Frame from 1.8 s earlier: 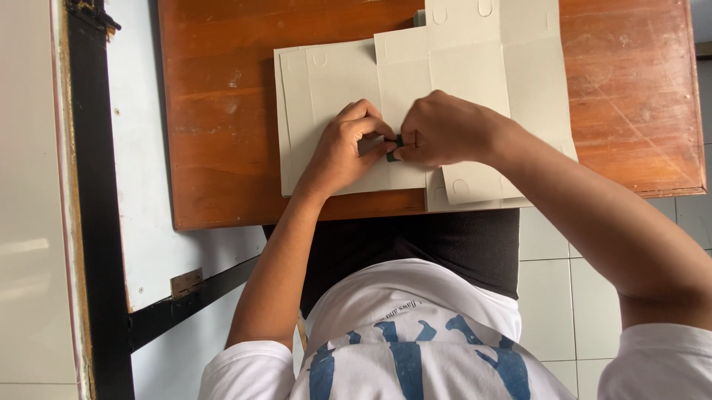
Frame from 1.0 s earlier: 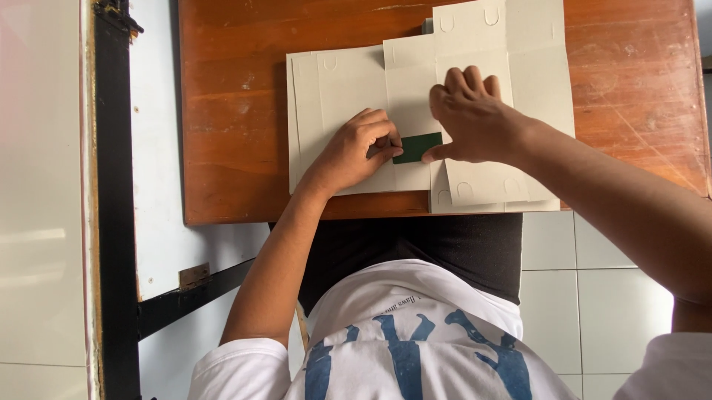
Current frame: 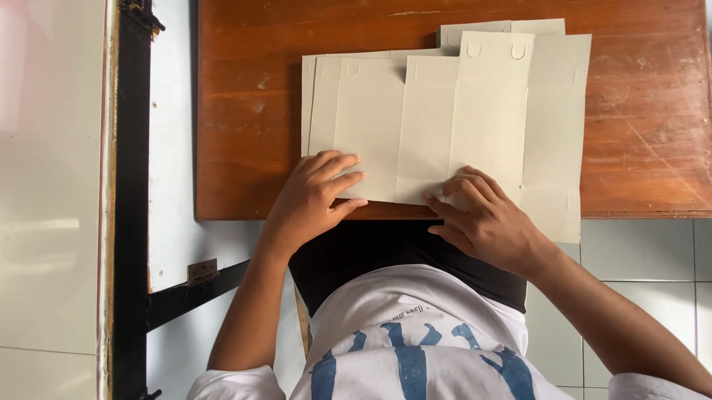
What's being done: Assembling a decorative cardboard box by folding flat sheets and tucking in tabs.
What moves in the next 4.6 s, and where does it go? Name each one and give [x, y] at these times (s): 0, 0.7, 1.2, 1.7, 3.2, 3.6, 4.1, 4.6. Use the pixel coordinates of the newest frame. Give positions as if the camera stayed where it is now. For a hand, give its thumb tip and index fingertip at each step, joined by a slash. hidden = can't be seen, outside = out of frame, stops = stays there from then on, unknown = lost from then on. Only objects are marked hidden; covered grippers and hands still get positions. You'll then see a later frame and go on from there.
green and cream printed cardboard box blank: [451, 132] [447, 110] [443, 105] [443, 116] [438, 129] stops
left hand: [361, 205]/[362, 181] [378, 155]/[354, 151] [351, 156]/[346, 143] [349, 162]/[341, 147] [361, 116]/[335, 68] [371, 123]/[338, 78] [368, 124]/[342, 108] [345, 136]/[354, 112]
right hand: [431, 230]/[437, 207] [404, 179]/[410, 165] [357, 170]/[383, 173] [345, 179]/[368, 176] [379, 227]/[369, 213] [390, 230]/[371, 197] [390, 141]/[389, 87] [403, 122]/[375, 101]

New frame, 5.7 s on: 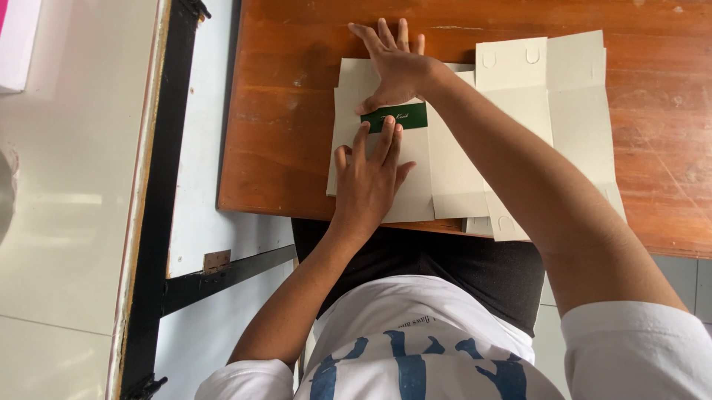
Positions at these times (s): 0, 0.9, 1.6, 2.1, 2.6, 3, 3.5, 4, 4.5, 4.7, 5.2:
green and cream printed cardboard box blank: [481, 142] [477, 142] [479, 154] [486, 153] [481, 156] [482, 160] [484, 159] [481, 155] [482, 152] [481, 160] [480, 159]
left hand: [413, 162]/[396, 127] [409, 160]/[396, 124] [387, 102]/[384, 94] [383, 119]/[364, 93] [375, 127]/[345, 96] [358, 132]/[353, 145] [361, 172]/[358, 152] [358, 173]/[356, 155] [355, 173]/[354, 151] [357, 173]/[354, 152] [381, 243]/[367, 191]
right hand: [358, 119]/[354, 27] [414, 109]/[427, 27] [489, 166]/[498, 110] [488, 165]/[499, 111] [488, 163]/[498, 108] [488, 164]/[497, 109] [415, 153]/[415, 147] [352, 123]/[373, 115] [345, 125]/[363, 89] [349, 126]/[375, 77] [376, 142]/[365, 112]

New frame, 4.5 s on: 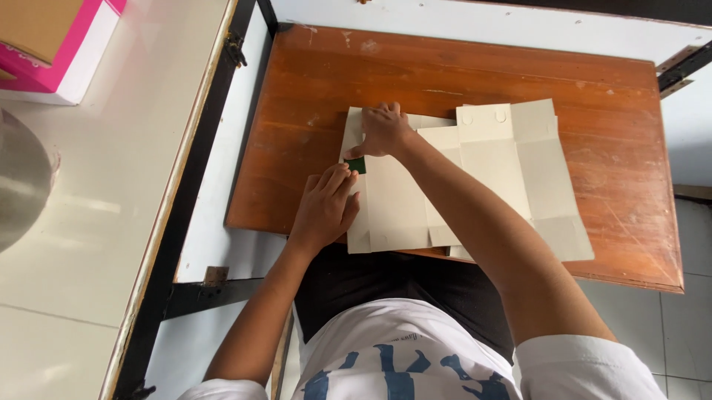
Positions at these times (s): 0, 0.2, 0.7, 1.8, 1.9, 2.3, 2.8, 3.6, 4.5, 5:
green and cream printed cardboard box blank: [464, 187] [463, 193] [462, 191] [495, 179] [496, 180] [495, 179] [494, 179] [494, 178] [489, 177] [447, 227]
left hand: [356, 196]/[355, 178] [357, 196]/[356, 179] [377, 257]/[366, 211] [373, 191]/[364, 195] [374, 193]/[363, 189] [373, 197]/[369, 193] [372, 199]/[370, 190] [374, 197]/[369, 189] [366, 209]/[372, 213] [328, 175]/[337, 175]
right hand: [345, 160]/[363, 131] [349, 161]/[374, 122] [374, 173]/[366, 147] [392, 201]/[400, 204] [387, 197]/[400, 202] [377, 200]/[398, 204] [376, 202]/[380, 174] [387, 204]/[389, 193] [390, 148]/[384, 135] [388, 146]/[400, 111]

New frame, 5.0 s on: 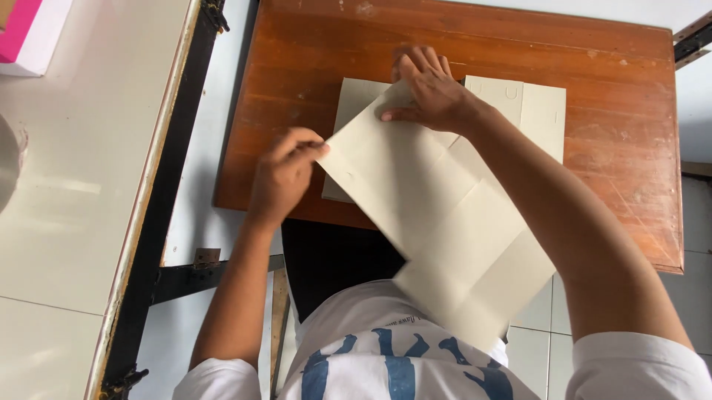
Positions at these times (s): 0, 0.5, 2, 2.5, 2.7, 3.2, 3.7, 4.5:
green and cream printed cardboard box blank: [443, 206] [437, 160] [428, 148] [435, 160] [433, 169] [428, 170] [419, 163] [432, 188]
left hand: [318, 149]/[327, 149] [380, 107]/[351, 56] [426, 218]/[399, 192] [432, 287]/[410, 246] [433, 209]/[423, 176] [439, 260]/[453, 201] [418, 99]/[405, 67] [430, 106]/[436, 68]
right hand: [383, 118]/[397, 79] [467, 35]/[486, 24] [475, 78]/[487, 52] [496, 52]/[490, 48] [477, 69]/[467, 76] [473, 101]/[457, 81] [485, 67]/[457, 54] [522, 92]/[485, 85]

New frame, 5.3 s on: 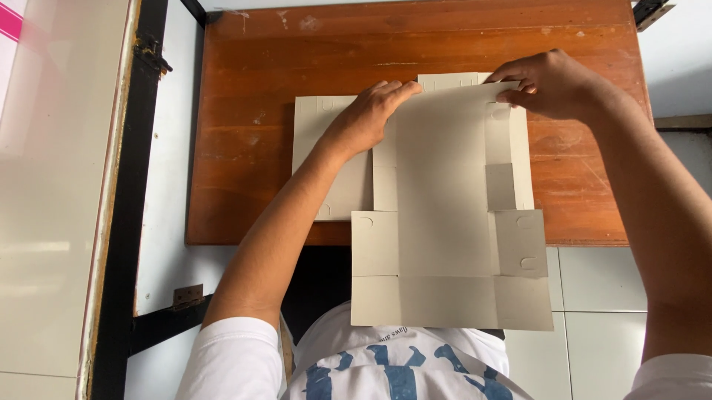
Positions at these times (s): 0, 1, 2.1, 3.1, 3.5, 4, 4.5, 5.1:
green and cream printed cardboard box blank: [445, 208] [444, 202] [442, 199] [447, 203] [449, 208] [456, 232] [437, 214] [429, 224]
left hand: [363, 117]/[417, 97] [417, 144]/[413, 111] [414, 145]/[408, 112] [402, 91]/[402, 100] [398, 128]/[410, 101] [387, 220]/[408, 203] [387, 238]/[399, 186] [445, 212]/[441, 160]
right hand: [504, 98]/[486, 81] [447, 98]/[442, 116] [413, 97]/[454, 98] [460, 110]/[457, 86] [480, 98]/[476, 90] [493, 220]/[472, 203] [454, 245]/[450, 191] [460, 216]/[467, 166]

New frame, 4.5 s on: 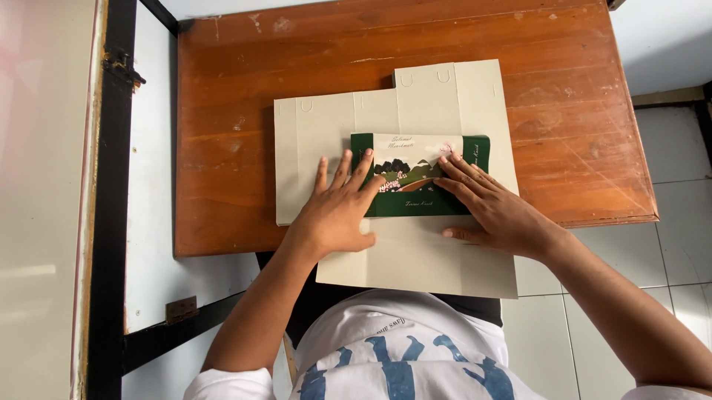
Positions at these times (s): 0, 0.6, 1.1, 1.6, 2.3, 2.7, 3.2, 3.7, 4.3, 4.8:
green and cream printed cardboard box blank: [421, 206] [414, 216] [418, 219] [416, 215] [415, 217] [416, 216] [416, 220] [422, 197] [427, 214] [414, 192]
left hand: [374, 233]/[382, 181] [428, 203]/[421, 151] [433, 214]/[421, 163] [423, 206]/[372, 156] [417, 206]/[372, 159] [416, 209]/[370, 160] [414, 251]/[376, 161] [381, 133]/[380, 120] outside/[409, 313] [367, 239]/[395, 228]
right hand: [440, 234]/[432, 181] [444, 206]/[447, 155] [451, 196]/[449, 152] [438, 160]/[448, 159] [371, 148]/[378, 133] [399, 148]/[422, 138] [468, 163]/[470, 133] [489, 109]/[469, 98] [500, 324]/[498, 318] [481, 260]/[466, 241]

